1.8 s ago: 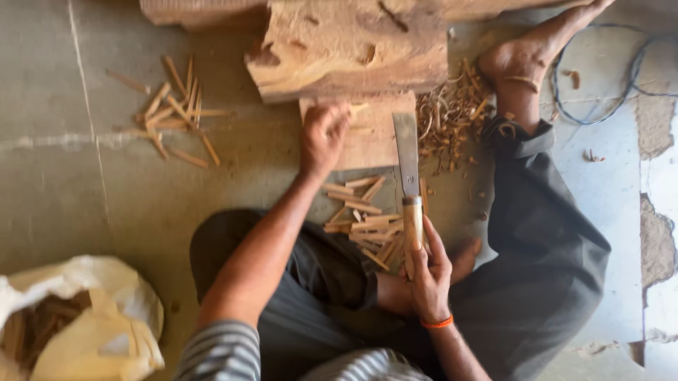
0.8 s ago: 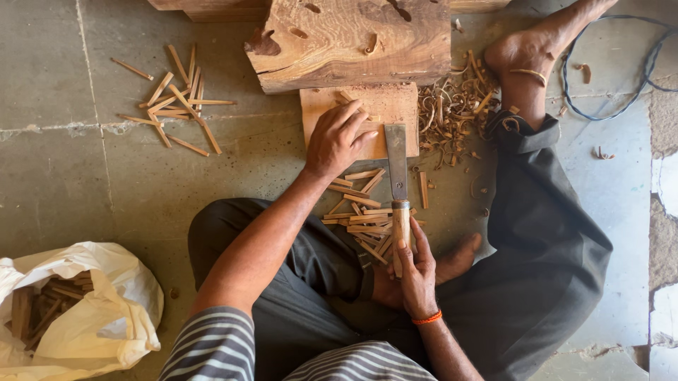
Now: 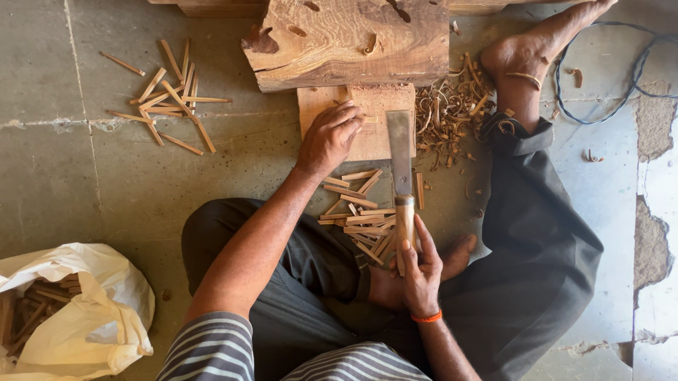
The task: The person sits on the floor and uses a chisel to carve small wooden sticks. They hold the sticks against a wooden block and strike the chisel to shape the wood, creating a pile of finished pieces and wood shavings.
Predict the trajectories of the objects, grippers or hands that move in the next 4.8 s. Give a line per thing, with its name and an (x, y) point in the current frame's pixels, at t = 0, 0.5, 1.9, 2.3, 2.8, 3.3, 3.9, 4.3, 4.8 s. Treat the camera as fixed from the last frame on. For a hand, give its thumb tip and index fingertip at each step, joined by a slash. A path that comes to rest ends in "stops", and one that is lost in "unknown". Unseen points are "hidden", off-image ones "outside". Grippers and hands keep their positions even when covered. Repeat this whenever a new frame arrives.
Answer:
wooden-handled chisel: (404, 196) (378, 186) (398, 184) (376, 182) (367, 183) (366, 170) (399, 201) (398, 204) (404, 206)
small wooden stick: (349, 96) (347, 94) (349, 94) (348, 93) (346, 95) (350, 92) (347, 99) (344, 100) (329, 150)
left hand: (359, 129)/(362, 121) (351, 126)/(352, 101) (354, 127)/(356, 116) (353, 127)/(358, 115) (346, 124)/(355, 117) (346, 125)/(356, 117) (344, 116)/(338, 111) (332, 106)/(327, 106) (319, 133)/(315, 130)
right hand: (404, 245)/(416, 218) (381, 231)/(392, 205) (401, 227)/(407, 203) (378, 226)/(390, 200) (372, 225)/(382, 200) (368, 214)/(379, 187) (398, 242)/(409, 217) (395, 245)/(407, 220) (402, 246)/(410, 221)

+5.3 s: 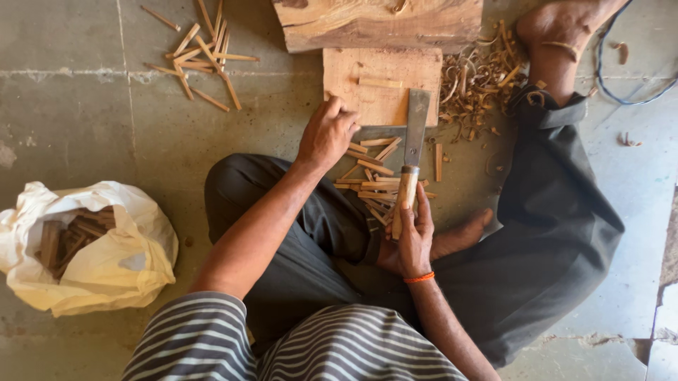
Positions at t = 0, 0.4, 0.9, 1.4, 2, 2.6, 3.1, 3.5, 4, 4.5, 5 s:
wooden-handled chisel: (410, 167) (412, 165) (401, 157) (391, 141) (386, 135) (425, 177) (395, 165) (410, 167) (442, 162) stops
small wooden stick: (347, 112) (371, 63) (371, 65) (368, 59) (367, 57) (350, 61) (208, 106) stops
small wooden stick: (363, 158) (363, 158) (363, 158) (363, 158) (363, 158) (363, 158) (363, 158) (363, 158) (363, 158) (365, 154) (359, 124)
left hand: (358, 128)/(355, 118) (370, 90)/(378, 86) (375, 93)/(367, 62) (367, 82)/(374, 79) (367, 83)/(372, 80) (330, 59)/(335, 53) (335, 67)/(330, 61) (412, 40)/(386, 5) (368, 108)/(364, 108) (358, 156)/(359, 151) (359, 134)/(362, 134)
right hand: (406, 206)/(418, 184) (404, 203)/(418, 182) (400, 199)/(413, 176) (393, 181)/(404, 159) (390, 174)/(402, 147) (414, 216)/(428, 195) (389, 208)/(404, 183) (400, 207)/(416, 184) (444, 202)/(453, 182) stops

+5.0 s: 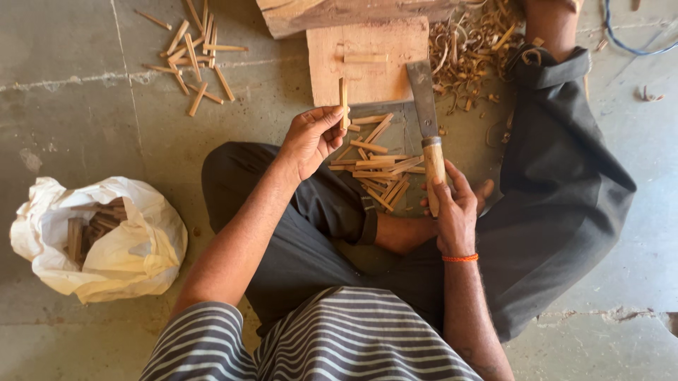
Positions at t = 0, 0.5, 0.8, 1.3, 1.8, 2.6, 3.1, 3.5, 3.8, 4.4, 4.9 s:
wooden-handled chisel: (431, 139) (427, 142) (425, 139) (421, 140) (413, 134) (390, 134) (431, 115) (412, 138) (395, 147) (381, 101) (428, 133)
small wooden stick: (343, 104) (365, 37) (365, 46) (363, 48) (362, 37) (368, 42) (366, 41) (368, 39) (368, 41) (360, 38) (371, 40)
left hand: (340, 113)/(344, 113) (374, 62)/(364, 45) (368, 83)/(372, 54) (369, 87)/(373, 71) (370, 79)/(373, 46) (368, 76)/(374, 76) (376, 80)/(373, 65) (376, 77)/(377, 54) (369, 76)/(375, 54) (370, 71)/(377, 68) (382, 78)/(377, 58)
right hand: (437, 180)/(442, 162) (432, 182)/(440, 163) (427, 180)/(435, 161) (422, 178)/(431, 161) (414, 180)/(427, 155) (390, 170)/(401, 147) (427, 161)/(435, 139) (414, 180)/(426, 158) (399, 186)/(409, 166) (380, 144)/(394, 123) (422, 175)/(438, 154)

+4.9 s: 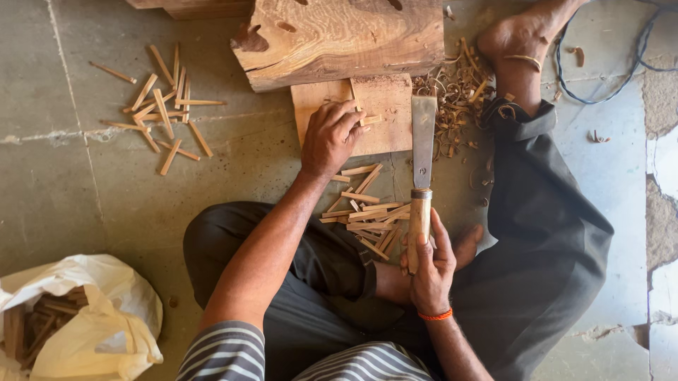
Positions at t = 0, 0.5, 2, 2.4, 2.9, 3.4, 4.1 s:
wooden-handled chisel: (422, 190) (397, 199) (422, 187) (402, 202) (395, 205) (388, 199) (376, 161)
left hand: (368, 130)/(362, 111) (364, 134)/(359, 111) (363, 131)/(362, 119) (359, 130)/(361, 101) (354, 126)/(361, 125) (356, 124)/(361, 126) (358, 129)/(357, 124)
right hand: (422, 237)/(432, 210) (404, 245)/(412, 216) (425, 236)/(432, 208) (410, 248)/(416, 221) (405, 249)/(411, 222) (396, 243)/(402, 217) (385, 200)/(392, 177)

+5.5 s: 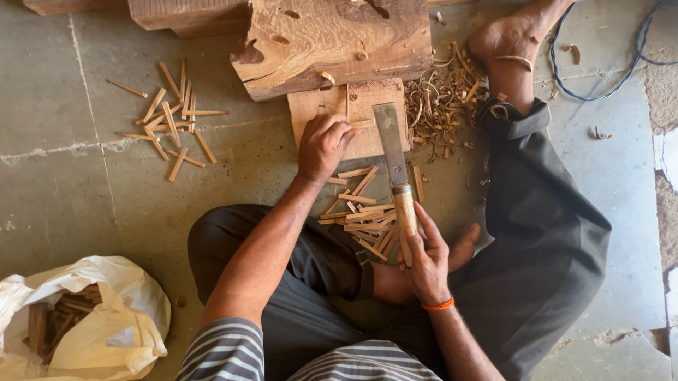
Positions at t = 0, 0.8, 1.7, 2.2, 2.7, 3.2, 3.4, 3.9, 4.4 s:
wooden-handled chisel: (400, 186) (376, 180) (408, 194) (403, 194) (375, 173) (362, 165) (394, 169) (374, 179) (369, 167)
small wooden stick: (347, 103) (348, 94) (353, 117) (343, 98) (345, 92) (336, 100) (347, 109) (342, 99) (341, 99)
left hand: (358, 133)/(348, 127) (351, 126)/(355, 125) (334, 103)/(334, 98) (358, 132)/(355, 114) (349, 129)/(355, 123) (344, 132)/(353, 124) (355, 130)/(349, 120) (348, 132)/(347, 116) (343, 135)/(348, 119)
right hand: (409, 230)/(415, 204) (384, 221)/(390, 196) (413, 238)/(419, 214) (409, 236)/(416, 211) (385, 212)/(390, 189) (368, 194)/(374, 171) (401, 204)/(400, 183) (385, 216)/(391, 192) (376, 199)/(383, 176)

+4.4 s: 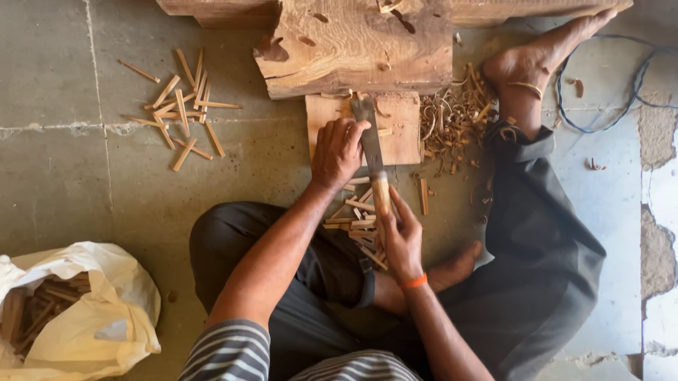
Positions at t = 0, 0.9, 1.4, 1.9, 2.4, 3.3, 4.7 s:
wooden-handled chisel: (378, 174) (398, 207) (412, 216) (415, 211) (438, 203) (428, 201) (399, 194)
small wooden stick: (355, 103) (274, 110) (228, 114) stops
small wooden stick: hidden hidden hidden hidden hidden (354, 192) (359, 103)
left hand: (354, 139)/(363, 123) (260, 107)/(246, 100) (456, 121)/(470, 101) (503, 78)/(498, 58) (333, 201)/(330, 195) (352, 189)/(350, 168) (363, 127)/(361, 111)
right hand: (383, 206)/(390, 183) (407, 245)/(404, 223) (417, 249)/(413, 227) (420, 246)/(415, 224) (471, 241)/(450, 218) (450, 237)/(435, 218) (413, 237)/(414, 211)

